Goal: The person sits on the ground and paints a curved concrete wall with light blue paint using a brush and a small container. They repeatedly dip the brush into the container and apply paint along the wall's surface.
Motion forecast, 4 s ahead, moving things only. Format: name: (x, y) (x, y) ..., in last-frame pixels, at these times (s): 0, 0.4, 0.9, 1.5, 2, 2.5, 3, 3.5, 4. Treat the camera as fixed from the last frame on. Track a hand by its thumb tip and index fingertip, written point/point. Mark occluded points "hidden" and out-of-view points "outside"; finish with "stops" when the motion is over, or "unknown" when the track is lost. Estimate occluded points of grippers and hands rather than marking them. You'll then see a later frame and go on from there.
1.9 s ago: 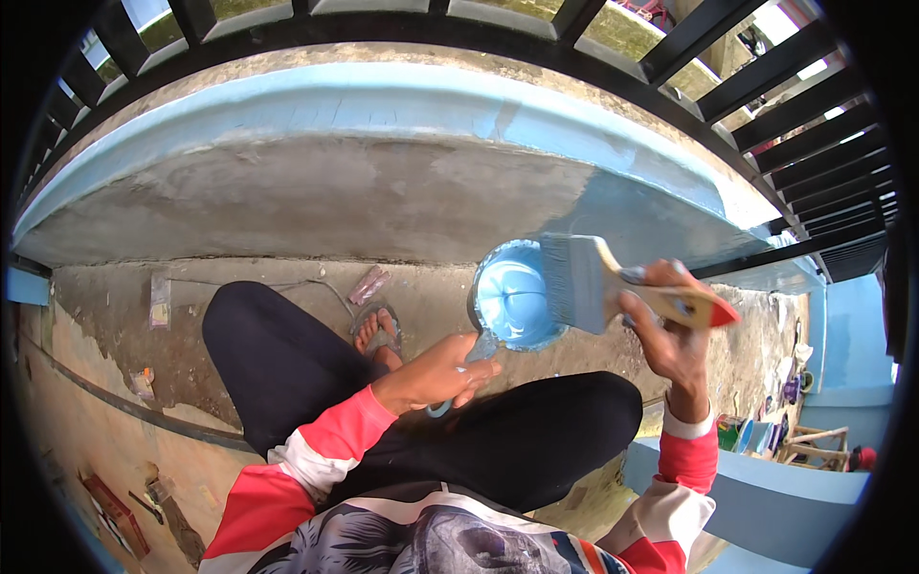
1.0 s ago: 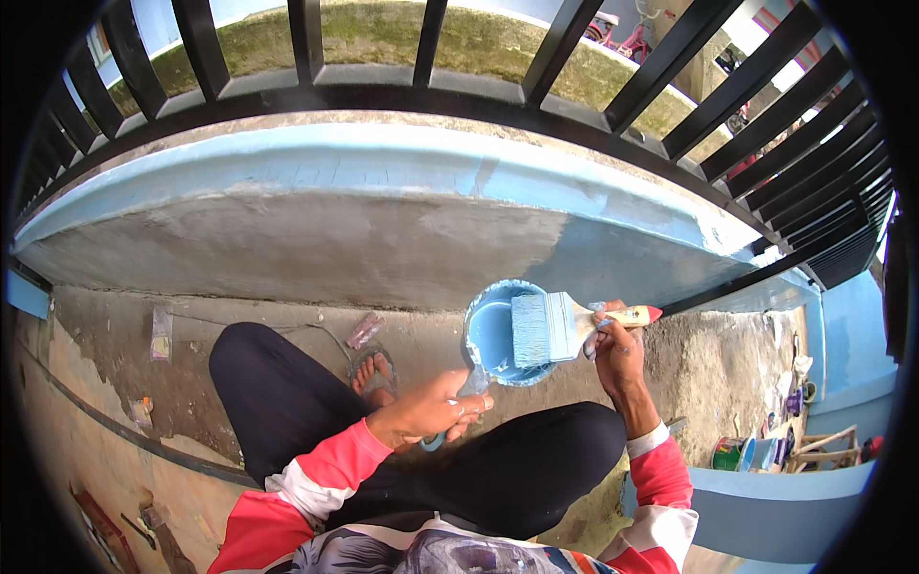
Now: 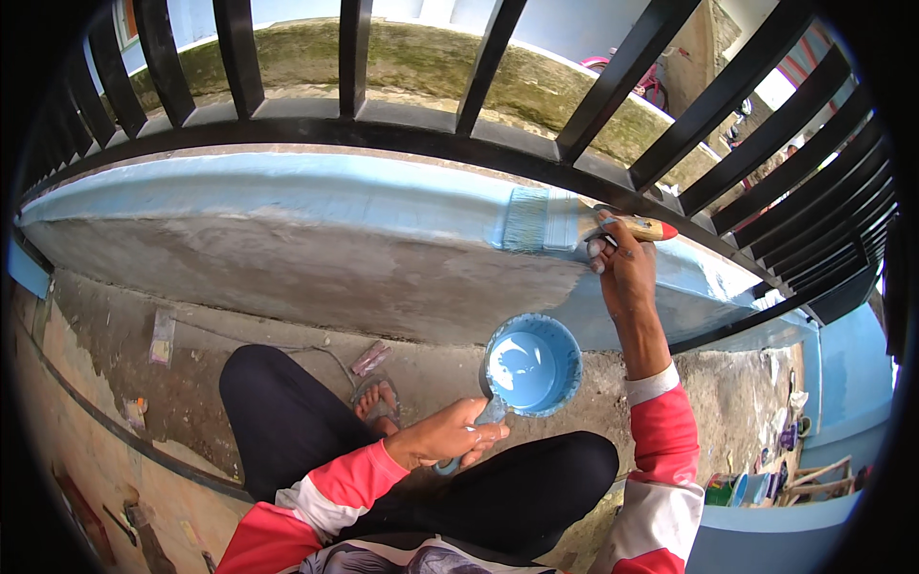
wide paintbrush with red-tipped wooden handle: (582, 224) (615, 236) (654, 251) (696, 267) (748, 301) (696, 273) (677, 272) (671, 264) (671, 257)
small blue paint scoop with handle: (530, 369) (529, 373) (526, 375) (523, 380) (520, 383) (524, 388) stops
left hand: (508, 430)/(501, 432) (506, 431)/(501, 430) (501, 433)/(489, 433) (496, 434)/(482, 435) (491, 436)/(481, 436) (494, 440)/(482, 441) stops
right hand: (604, 219)/(596, 215) (636, 231)/(628, 226) (675, 245)/(667, 242) (712, 263)/(707, 262) (762, 298)/(758, 296) (699, 284)/(699, 265) (681, 283)/(680, 262) (672, 269)/(671, 265) (674, 271)/(671, 261)

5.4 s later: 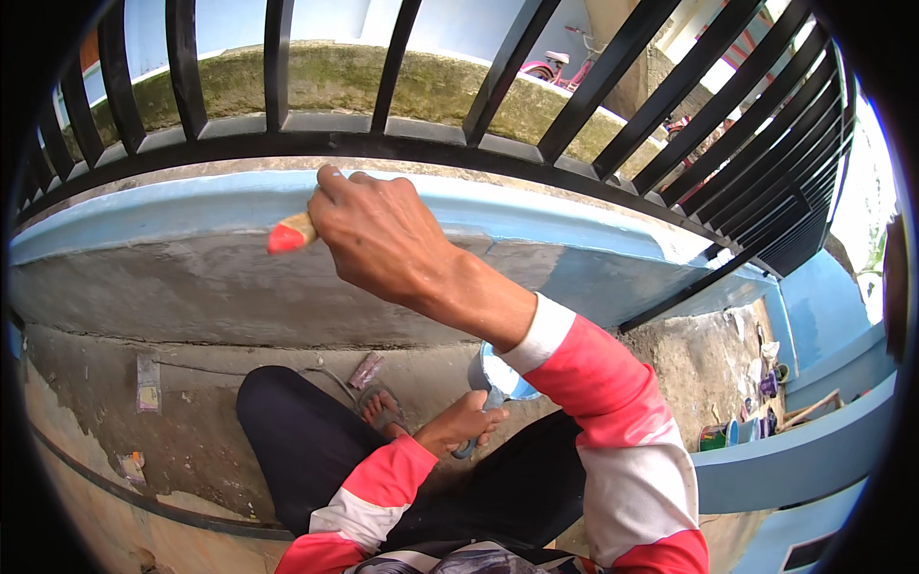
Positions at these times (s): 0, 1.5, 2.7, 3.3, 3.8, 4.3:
wide paintbrush with red-tipped wooden handle: (304, 224) (335, 201) (424, 200) (503, 230) (432, 219) (320, 214)
small blue paint scoop with handle: (503, 376) (469, 377) (475, 353) (489, 368) (476, 364) (483, 379)
left hand: (508, 411)/(495, 412) (501, 407)/(496, 405) (479, 410)/(466, 413) (487, 418)/(475, 421) (474, 418)/(468, 420) (487, 422)/(477, 424)
right hand: (346, 221)/(346, 214) (354, 177)/(357, 180) (443, 181)/(450, 182) (488, 235)/(502, 236) (431, 203)/(439, 214) (347, 220)/(340, 194)

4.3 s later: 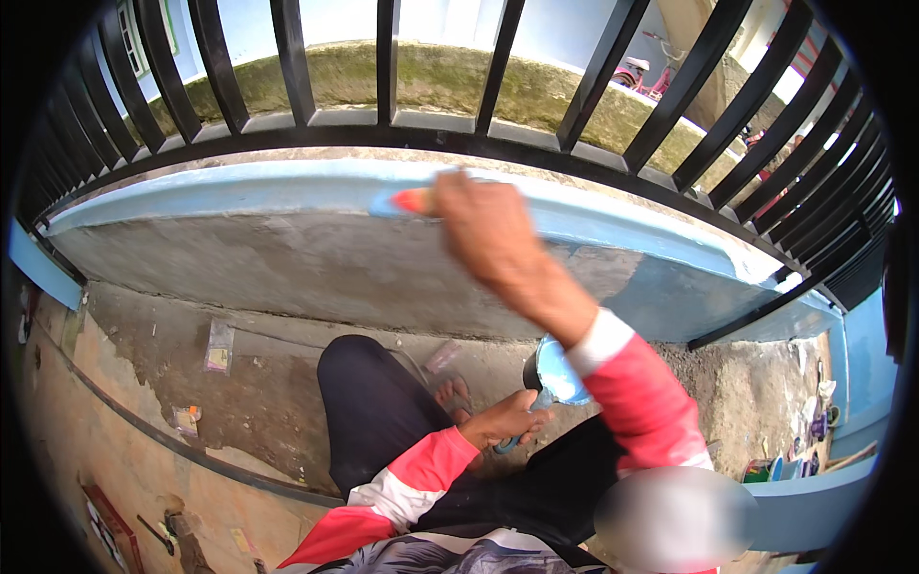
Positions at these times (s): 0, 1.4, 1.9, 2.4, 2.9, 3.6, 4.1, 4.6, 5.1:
wide paintbrush with red-tipped wooden handle: (425, 201) (593, 205) (620, 267) (680, 293) (586, 288) (686, 309) (727, 348) (853, 320) hidden
small blue paint scoop with handle: (556, 373) (563, 367) (566, 370) (559, 368) (557, 374) (562, 353) (638, 358) (749, 286) (553, 180)
left hand: (554, 415)/(543, 416) (548, 417)/(540, 416) (549, 417)/(538, 418) (542, 413)/(532, 414) (535, 416)/(526, 416) (551, 395)/(538, 398) (625, 395)/(611, 397) (765, 355)/(738, 372) (297, 144)/(366, 187)
right hand: (451, 208)/(445, 184) (624, 195)/(617, 201) (614, 284)/(618, 264) (669, 301)/(676, 292) (591, 315)/(597, 301) (689, 329)/(695, 323) (745, 359)/(740, 352) (858, 343)/(854, 329) unknown

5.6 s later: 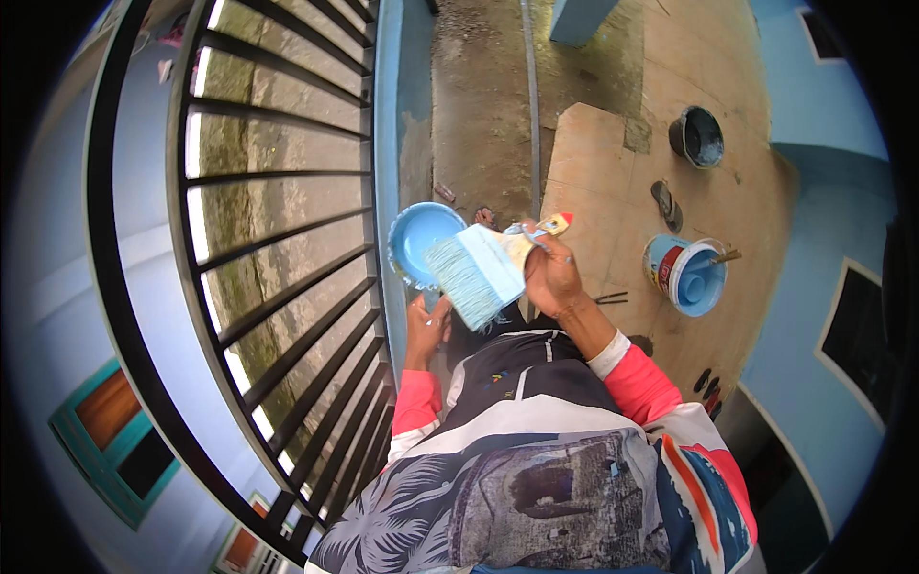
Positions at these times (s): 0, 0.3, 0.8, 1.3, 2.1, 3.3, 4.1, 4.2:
wide paintbrush with red-tipped wooden handle: (503, 257) (578, 248) (614, 284) (519, 266) (472, 175) (462, 208) (475, 205) (474, 206)
small blue paint scoop with handle: (425, 248) (478, 279) (550, 315) (474, 297) (458, 207) (462, 219) (462, 231) (462, 232)
left hand: (451, 296)/(448, 302) (503, 320)/(499, 327) (564, 356)/(549, 349) (488, 330)/(474, 321) (475, 231)/(466, 229) (485, 232)/(478, 233) (484, 243)/(475, 242) (484, 243)/(475, 242)
right hand: (533, 228)/(519, 224) (607, 234)/(582, 232) (632, 284)/(616, 270) (534, 257)/(521, 250) (471, 174)/(470, 166) (461, 211)/(463, 206) (481, 204)/(475, 200) (481, 204)/(474, 200)

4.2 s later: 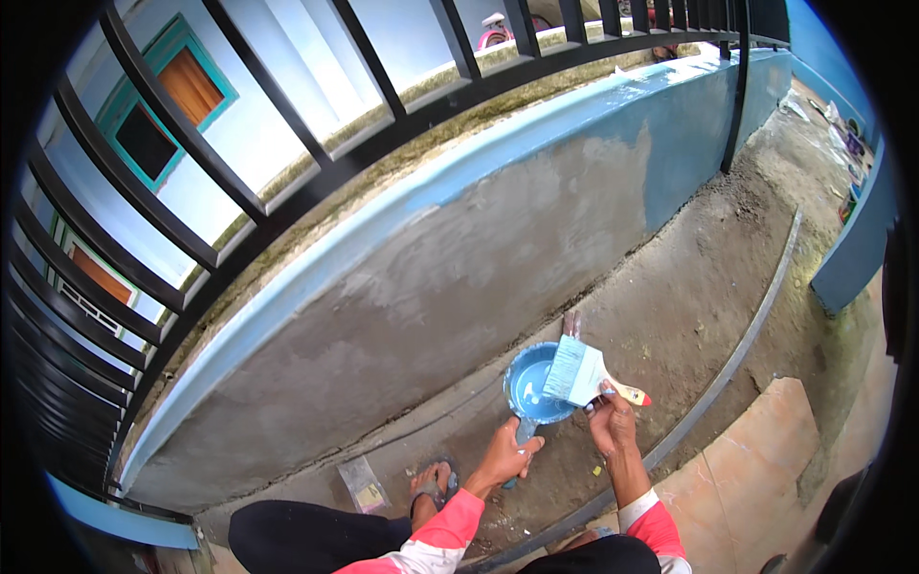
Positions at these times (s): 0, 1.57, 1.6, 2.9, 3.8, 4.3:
wide paintbrush with red-tipped wooden handle: (595, 377) (515, 242) (520, 233) (610, 177) (645, 167) (634, 205)
small blue paint scoop with handle: (538, 387) (495, 395) (495, 392) (513, 388) stops
left hand: (544, 438)/(534, 424) (485, 458)/(481, 437) (486, 456)/(481, 436) (500, 453)/(495, 435) stops
right hand: (607, 382)/(603, 371) (519, 255)/(528, 232) (524, 245)/(532, 223) (615, 186)/(619, 171) (649, 172)/(657, 164) (633, 212)/(639, 199)

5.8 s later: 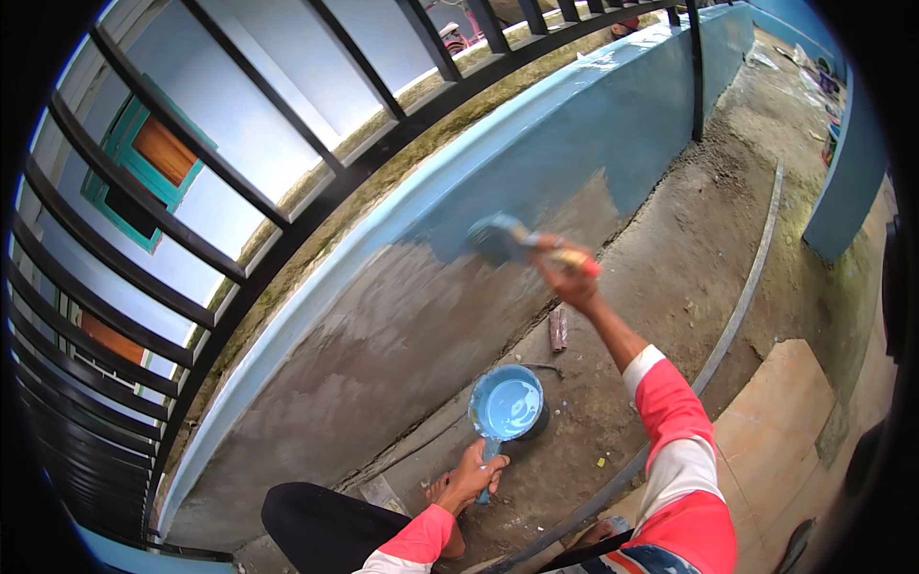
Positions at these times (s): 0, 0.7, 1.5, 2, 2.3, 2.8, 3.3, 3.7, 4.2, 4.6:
wide paintbrush with red-tipped wooden handle: (528, 244) (549, 243) (539, 380) (528, 389) (521, 375) (572, 375) (543, 271) (610, 203) (581, 231) (531, 304)
small blue paint scoop with handle: (507, 408) (523, 410) (533, 408) (536, 408) (532, 403) (531, 403) (503, 368) (506, 391) (513, 396) (512, 400)
left hand: (510, 459)/(504, 447) (522, 460)/(518, 449) (535, 454)/(531, 448) (537, 455)/(532, 446) (533, 451)/(529, 443) (534, 453)/(529, 446) (510, 427)/(503, 413) (509, 446)/(502, 431) (514, 447)/(509, 439) (514, 452)/(509, 441)
right hand: (538, 260)/(534, 249) (544, 260)/(539, 248) (535, 382)/(538, 371) (531, 394)/(526, 381) (530, 382)/(520, 369) (582, 371)/(581, 361) (551, 281)/(550, 262) (608, 212)/(615, 199) (578, 240)/(589, 227) (538, 316)/(539, 297)

